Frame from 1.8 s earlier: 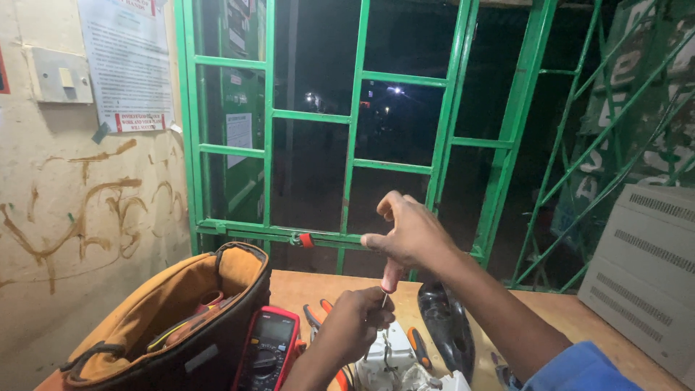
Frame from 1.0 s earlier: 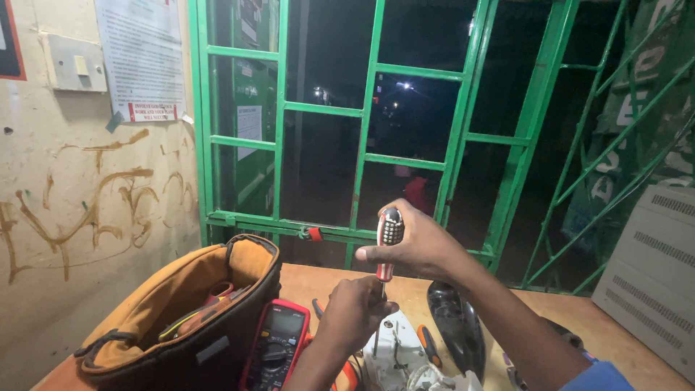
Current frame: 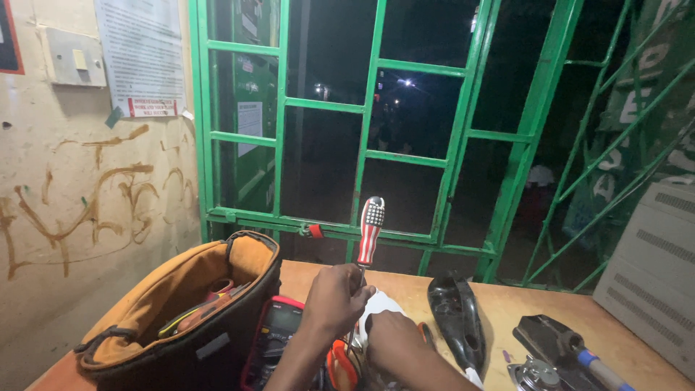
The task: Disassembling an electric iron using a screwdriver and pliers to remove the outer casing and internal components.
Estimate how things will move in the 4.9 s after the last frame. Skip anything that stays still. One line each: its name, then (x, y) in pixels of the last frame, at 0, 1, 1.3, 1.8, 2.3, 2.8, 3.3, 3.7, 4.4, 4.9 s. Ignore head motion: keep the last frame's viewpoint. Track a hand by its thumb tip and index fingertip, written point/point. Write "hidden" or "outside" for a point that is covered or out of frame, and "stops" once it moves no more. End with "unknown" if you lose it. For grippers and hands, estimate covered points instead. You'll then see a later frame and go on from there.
screwdriver with stars-and-stripes handle: (366, 254) (365, 241) (366, 227) (368, 237) (367, 237) (368, 238) (367, 237) (381, 233) (372, 234) (373, 235)
white plastic iron cover: (380, 326) (404, 345) (404, 345) (404, 345) (404, 345) (404, 345) (404, 345) (412, 340) (410, 343) (416, 349)
left hand: (372, 290)/(351, 299) (358, 259)/(372, 251) (364, 252)/(366, 255) (368, 258)/(373, 259) (364, 259)/(369, 262) (365, 264)/(373, 261) (367, 263)/(372, 263) (373, 301)/(367, 288) (380, 323)/(363, 302) (370, 294)/(374, 284)
right hand: (380, 352)/(376, 345) (395, 305)/(402, 306) (359, 231)/(373, 179) (367, 226)/(370, 186) (365, 225)/(369, 190) (363, 219)/(374, 196) (361, 219)/(361, 208) (370, 208)/(390, 207) (361, 209)/(370, 199) (367, 215)/(369, 209)

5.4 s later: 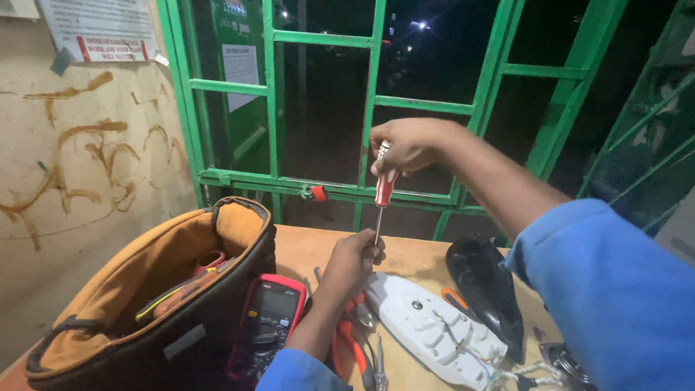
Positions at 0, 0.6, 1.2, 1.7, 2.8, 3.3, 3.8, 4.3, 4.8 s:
white plastic iron cover: (432, 326) (439, 315) (419, 306) (408, 303) stops
left hand: (373, 251)/(382, 252) (371, 279)/(379, 273) (368, 279)/(379, 268) (350, 280)/(376, 272) (363, 281)/(377, 272) (365, 279)/(377, 272) (365, 279)/(376, 270) (362, 278)/(374, 275) (360, 280)/(370, 278)
right hand: (375, 171)/(379, 166) (374, 183)/(372, 172) (400, 130)/(379, 148) (397, 129)/(374, 153) (405, 127)/(372, 149) (411, 124)/(374, 152) (381, 135)/(375, 148) (412, 131)/(368, 159) (392, 139)/(383, 146)

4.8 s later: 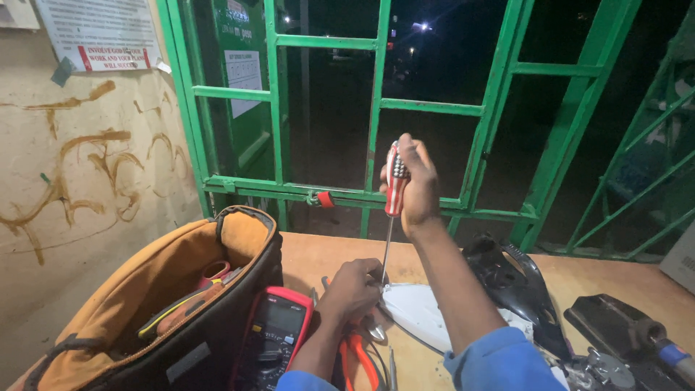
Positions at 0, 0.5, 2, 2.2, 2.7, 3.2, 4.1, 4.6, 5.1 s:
screwdriver with stars-and-stripes handle: (393, 209) (395, 209) (482, 193) (463, 190) (491, 229) (493, 247) (493, 301) hidden hidden
white plastic iron cover: (428, 315) (430, 317) (453, 324) (455, 323) (465, 327) (472, 329) (462, 329) stops
left hand: (372, 289)/(383, 287) (370, 289)/(380, 287) (381, 279)/(383, 280) (378, 279)/(383, 279) (454, 369)/(449, 290) (457, 376)/(456, 298) (434, 361)/(454, 297) (433, 354)/(469, 284) (442, 362)/(474, 282)
right hand: (404, 143)/(395, 151) (408, 145)/(393, 163) (532, 127)/(489, 134) (477, 175)/(484, 150) (508, 222)/(538, 202) (503, 239)/(532, 222) (499, 315)/(503, 304) (488, 278)/(481, 299) (486, 310)/(479, 305)

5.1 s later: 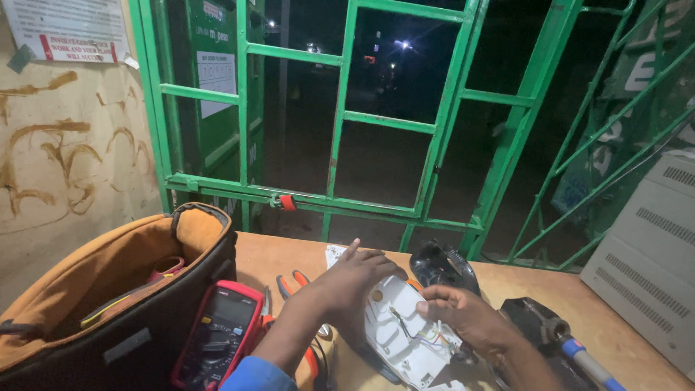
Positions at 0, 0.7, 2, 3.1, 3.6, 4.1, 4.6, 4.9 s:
white plastic iron cover: (396, 319) (399, 304) (401, 304) (357, 306) (355, 315) (358, 302) stops
dark metal iron soleplate: (376, 358) (376, 358) (376, 358) (333, 328) (345, 339) (334, 314) hidden hidden
left hand: (372, 351)/(407, 281) (306, 287)/(305, 289) (332, 290)/(337, 296) (503, 335)/(515, 341) (553, 367)/(548, 350) (501, 296)/(507, 286) (346, 275)/(328, 277) (325, 277)/(329, 292)
right hand: (417, 307)/(413, 303) (428, 305)/(423, 303) (433, 305)/(425, 302) (386, 299)/(386, 300) (385, 302)/(387, 305) (391, 301)/(385, 296) (391, 299)/(385, 302) (392, 300)/(391, 302)

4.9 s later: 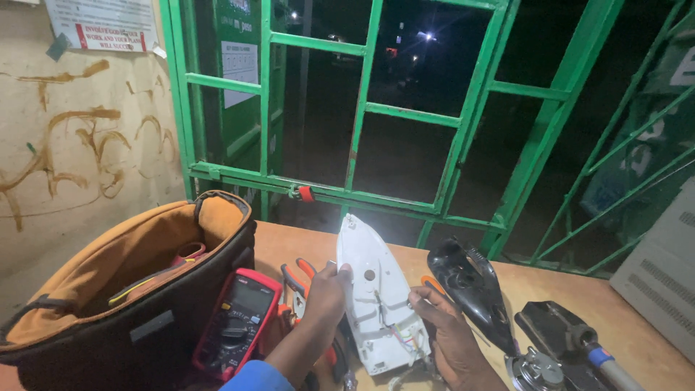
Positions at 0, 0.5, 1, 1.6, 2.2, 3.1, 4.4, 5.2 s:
white plastic iron cover: (376, 295) (372, 299) (376, 293) (401, 293) (397, 340) (397, 340) (373, 324) (367, 296)
dark metal iron soleplate: hidden hidden (404, 345) (422, 351) (443, 358) (437, 342) (414, 344) (405, 351)
left hand: (345, 269)/(348, 283) (358, 247)/(361, 262) (409, 289)/(364, 259) (441, 297)/(391, 258) (362, 272)/(346, 268) (311, 300)/(319, 296) (401, 309)/(360, 284) (382, 302)/(381, 257)
right hand: (412, 295)/(410, 297) (407, 313)/(405, 316) (416, 287)/(417, 302) (440, 325)/(419, 310) (437, 340)/(432, 325) (425, 334)/(437, 324) (402, 312)/(414, 322) (435, 294)/(439, 292)

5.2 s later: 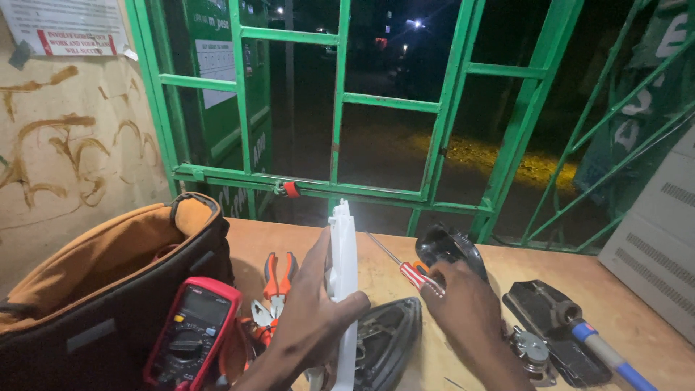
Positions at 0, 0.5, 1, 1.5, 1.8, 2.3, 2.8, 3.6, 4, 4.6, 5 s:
screwdriver with stars-and-stripes handle: (416, 277) (434, 302) hidden hidden hidden (447, 309) stops
white plastic iron cover: (343, 291) (336, 285) (320, 283) (346, 279) (350, 280) (362, 287) (361, 287) (367, 282) (360, 277) (353, 271) (349, 265)
dark metal iron soleplate: (382, 345) (382, 345) (366, 346) (388, 351) (387, 360) stops
left hand: (358, 296)/(359, 251) (345, 310)/(346, 221) (332, 300)/(328, 211) (344, 310)/(356, 215) (341, 320)/(368, 224) (351, 333)/(387, 236) (353, 329)/(386, 232) (359, 320)/(386, 228) (357, 309)/(379, 223) (352, 296)/(378, 225) (339, 291)/(372, 225)
right hand: (423, 284)/(428, 282) (443, 333)/(453, 314) (395, 319)/(388, 321) (424, 338)/(425, 338) (411, 330)/(406, 329) (356, 327)/(348, 325) (361, 325)/(351, 327) (381, 288)/(381, 301) (552, 303)/(544, 300) (572, 309)/(556, 307) (463, 272)/(471, 274)

